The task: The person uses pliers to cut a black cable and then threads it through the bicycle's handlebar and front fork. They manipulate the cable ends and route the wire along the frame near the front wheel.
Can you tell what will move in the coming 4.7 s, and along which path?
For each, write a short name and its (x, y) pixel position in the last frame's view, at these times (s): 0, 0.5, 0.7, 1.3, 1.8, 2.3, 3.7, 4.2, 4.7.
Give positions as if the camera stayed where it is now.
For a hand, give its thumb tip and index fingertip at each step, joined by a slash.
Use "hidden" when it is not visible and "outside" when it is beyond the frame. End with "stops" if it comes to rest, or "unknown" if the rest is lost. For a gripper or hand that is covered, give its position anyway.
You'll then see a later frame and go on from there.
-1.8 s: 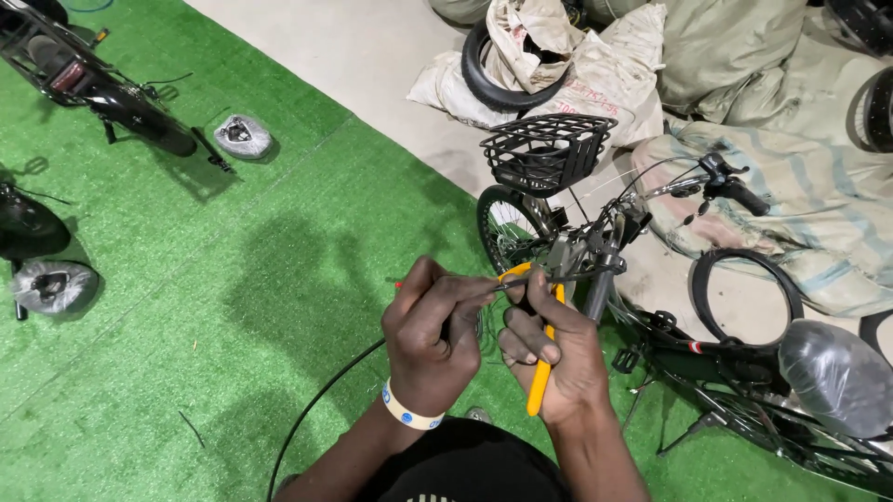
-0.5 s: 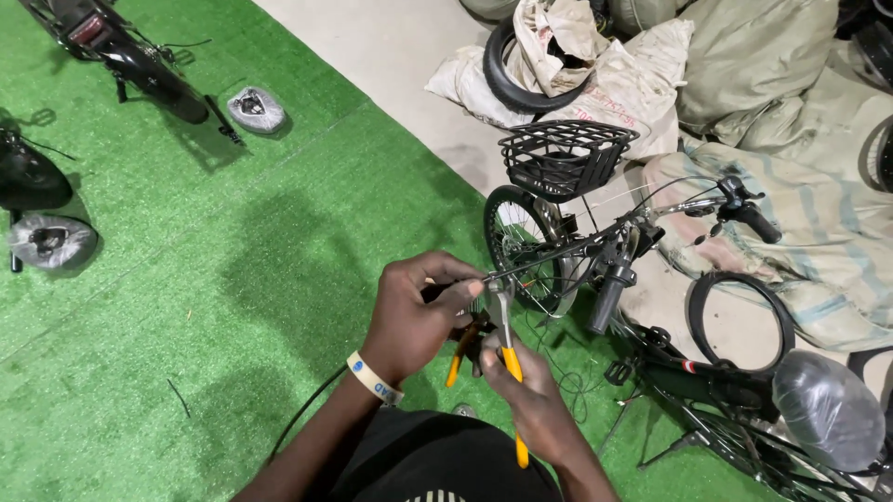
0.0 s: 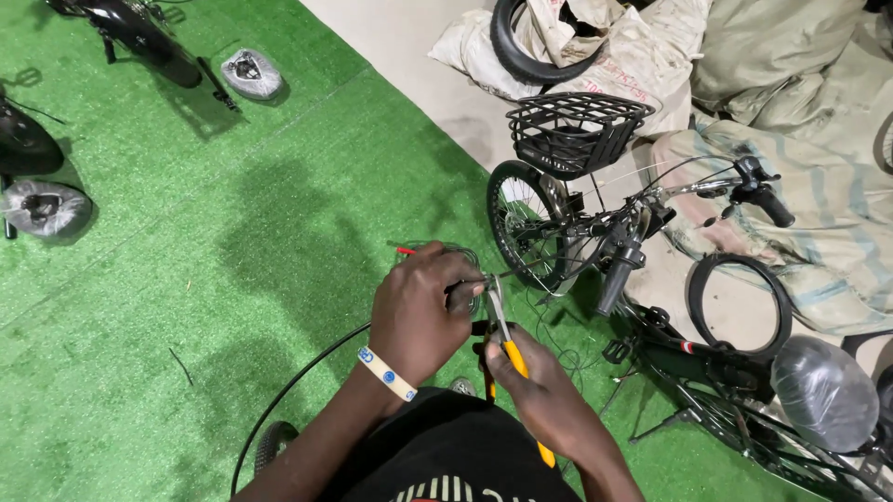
yellow-handled cutting pliers: (507, 346) (501, 348) (497, 343) (499, 336) (491, 346) (487, 380) (502, 394) (536, 379) (635, 318)
long black cable housing: (300, 374) (301, 378) (300, 376) (326, 355) (349, 368) (366, 383) (361, 400) (474, 329) (314, 434)
left hand: (467, 287)/(474, 285) (454, 303)/(473, 290) (449, 297)/(469, 286) (474, 291)/(482, 287) (468, 313)/(474, 306) (482, 342)/(481, 343) (477, 352)/(479, 349) (509, 328)/(512, 320) (520, 338)/(524, 328)
right hand: (488, 345)/(483, 362) (481, 347)/(481, 365) (481, 338)/(501, 325) (466, 354)/(486, 369) (462, 358)/(483, 361) (472, 398)/(478, 401) (499, 424)/(497, 382) (533, 388)/(509, 360) (595, 295)/(605, 296)

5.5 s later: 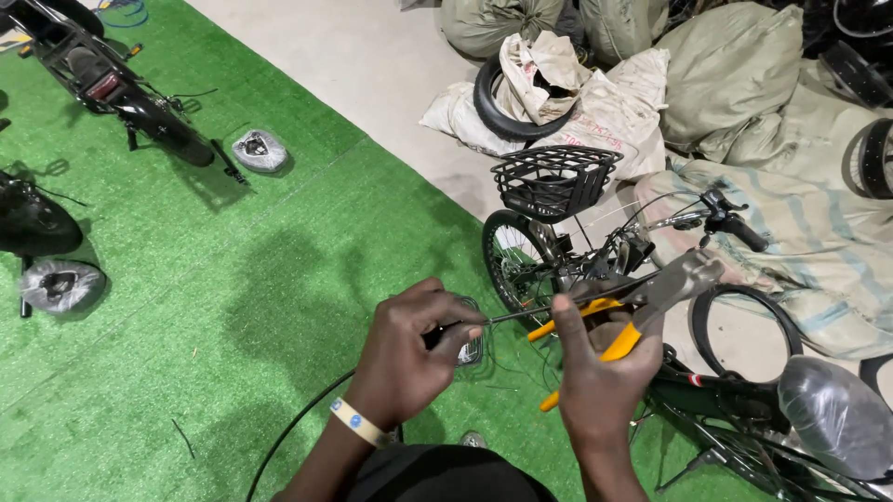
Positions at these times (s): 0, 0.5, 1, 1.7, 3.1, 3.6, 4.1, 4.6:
yellow-handled cutting pliers: (628, 315) (578, 311) (625, 299) (533, 263) (539, 324) (527, 352) stops
short black cable offcut: (537, 311) (536, 312) (539, 297) hidden (431, 241) stops
left hand: (476, 328)/(481, 326) (499, 326)/(507, 313) (471, 324)/(482, 316) (471, 313)/(478, 310) (514, 288)/(520, 292) (511, 318)/(519, 317) (514, 322)/(525, 322) (512, 322)/(513, 326)
right hand: (561, 302)/(618, 288) (551, 300)/(562, 288) (568, 284)/(610, 282) (499, 256)/(536, 239) (561, 360)/(518, 350) (566, 395)/(491, 355) (562, 396)/(493, 365) (553, 395)/(499, 358)

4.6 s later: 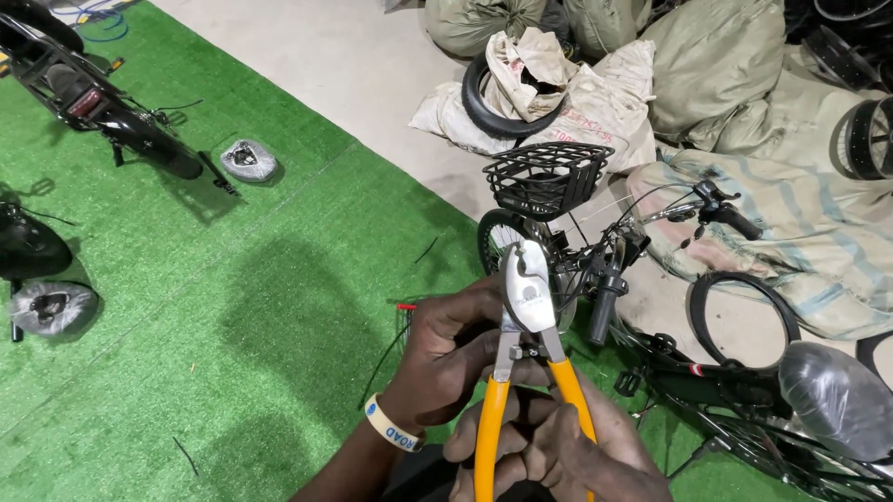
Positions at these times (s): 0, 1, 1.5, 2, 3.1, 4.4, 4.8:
yellow-handled cutting pliers: (530, 365) (540, 373) (538, 375) (534, 373) (530, 369) (491, 410) (460, 386)
long black cable housing: hidden hidden hidden hidden hidden (487, 387) (448, 396)
left hand: (516, 333)/(518, 337) (521, 343)/(525, 340) (513, 345)/(520, 345) (515, 341)/(519, 346) (509, 343)/(516, 340) (489, 359)/(486, 364) (437, 342)/(439, 339)
right hand: (563, 408)/(504, 369) (545, 417)/(471, 393) (550, 418)/(518, 390) (544, 428)/(513, 380) (547, 412)/(526, 403) (501, 380)/(500, 390) (458, 362)/(458, 375)

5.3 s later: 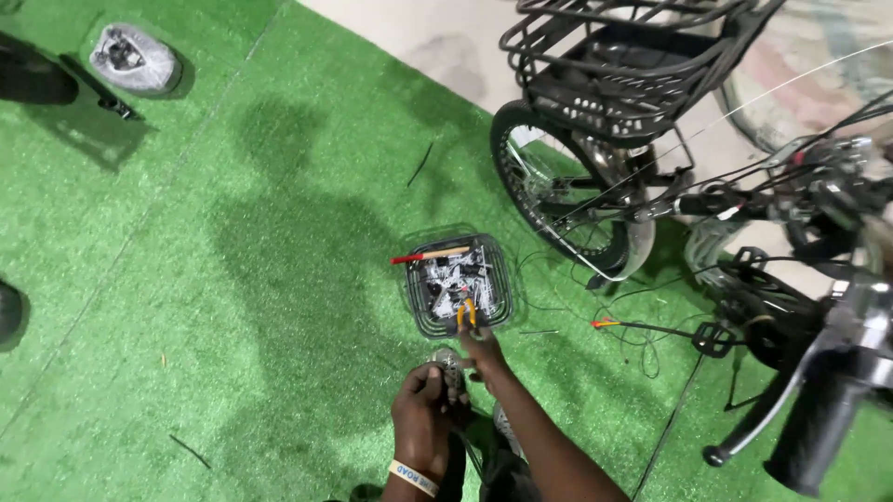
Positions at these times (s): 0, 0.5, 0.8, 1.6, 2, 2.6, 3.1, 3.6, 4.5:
yellow-handled cutting pliers: (466, 308) (457, 292) stops
long black cable housing: (467, 446) (456, 441) outside outside hidden outside outside outside outside
black bicycle with basket: (754, 272) (754, 272) (754, 272) (754, 272) (754, 284) (831, 308) (750, 277) (754, 271) (747, 284)
left hand: (439, 369)/(442, 370) (362, 373)/(364, 379) outside (874, 396)/(812, 339) (845, 335)/(808, 285) outside/(833, 324) (862, 142)/(876, 102) outside/(890, 107) (803, 155)/(807, 129)
right hand: (467, 326)/(471, 328) (525, 440)/(532, 461) (579, 466)/(563, 454) unknown

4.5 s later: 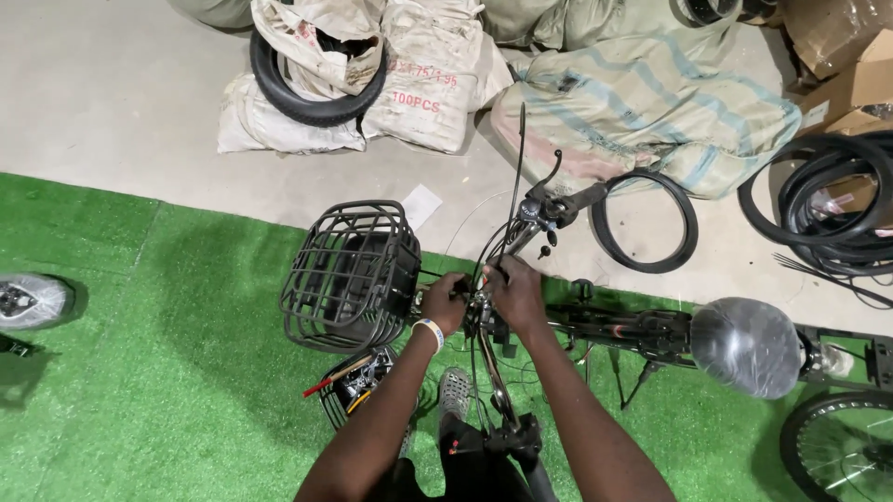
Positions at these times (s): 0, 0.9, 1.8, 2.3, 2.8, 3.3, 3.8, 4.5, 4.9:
long black cable housing: (515, 188) (386, 312) (347, 478) (228, 293) (364, 430) (405, 354) outside outside outside
thin silver brake wire: (460, 227) (447, 221) outside (425, 440) (409, 491) (419, 491) (430, 492) (479, 447) (505, 432)
left hand: (463, 295)/(466, 275) (396, 321)/(408, 326) (288, 339)/(292, 361) (245, 315)/(259, 315) (343, 486)/(358, 487) (410, 413)/(407, 376) outside outside outside
right hand: (487, 269)/(487, 273) (440, 207)/(459, 226) outside (504, 485)/(497, 488) (403, 391)/(395, 370) (371, 474)/(353, 468) (427, 452)/(409, 430) (480, 415)/(487, 354) (522, 393)/(521, 343)

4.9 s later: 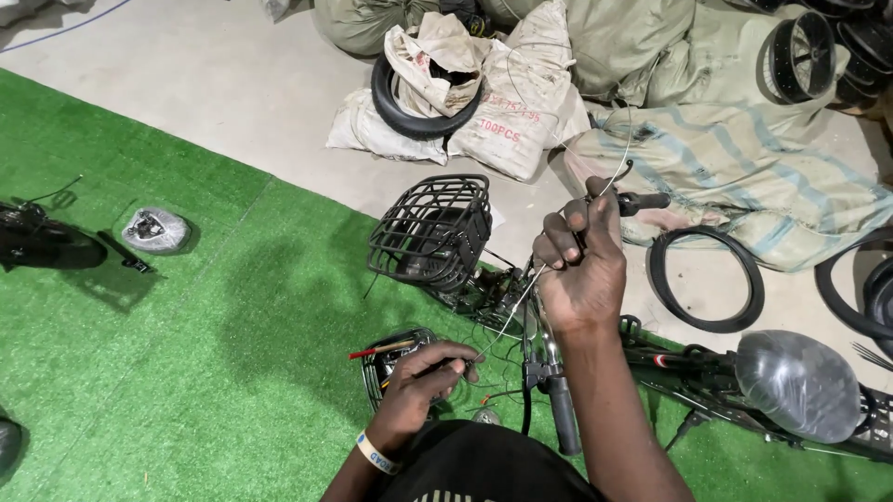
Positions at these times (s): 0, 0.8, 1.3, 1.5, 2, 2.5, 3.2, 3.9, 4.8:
long black cable housing: (444, 365) (430, 372) (431, 375) (431, 370) (418, 355) (421, 350) (427, 337) (400, 364) (407, 362)
thin silver brake wire: (575, 230) (574, 247) (551, 269) (530, 266) (530, 266) (505, 279) (518, 280) (509, 283) (470, 302)
left hand: (462, 367)/(477, 356) (451, 369)/(468, 359) (454, 374)/(465, 363) (453, 366)/(464, 357) (442, 351)/(449, 340) (446, 349)/(448, 338) (456, 333)/(462, 322) (427, 361)/(433, 353) (431, 362)/(436, 346)
right hand: (591, 207)/(594, 187) (566, 250)/(570, 238) (561, 262)/(568, 244) (523, 276)/(526, 267) (515, 277)/(518, 269) (480, 309)/(484, 304) (494, 297)/(493, 303) (493, 290)/(501, 279) (445, 332)/(448, 328)

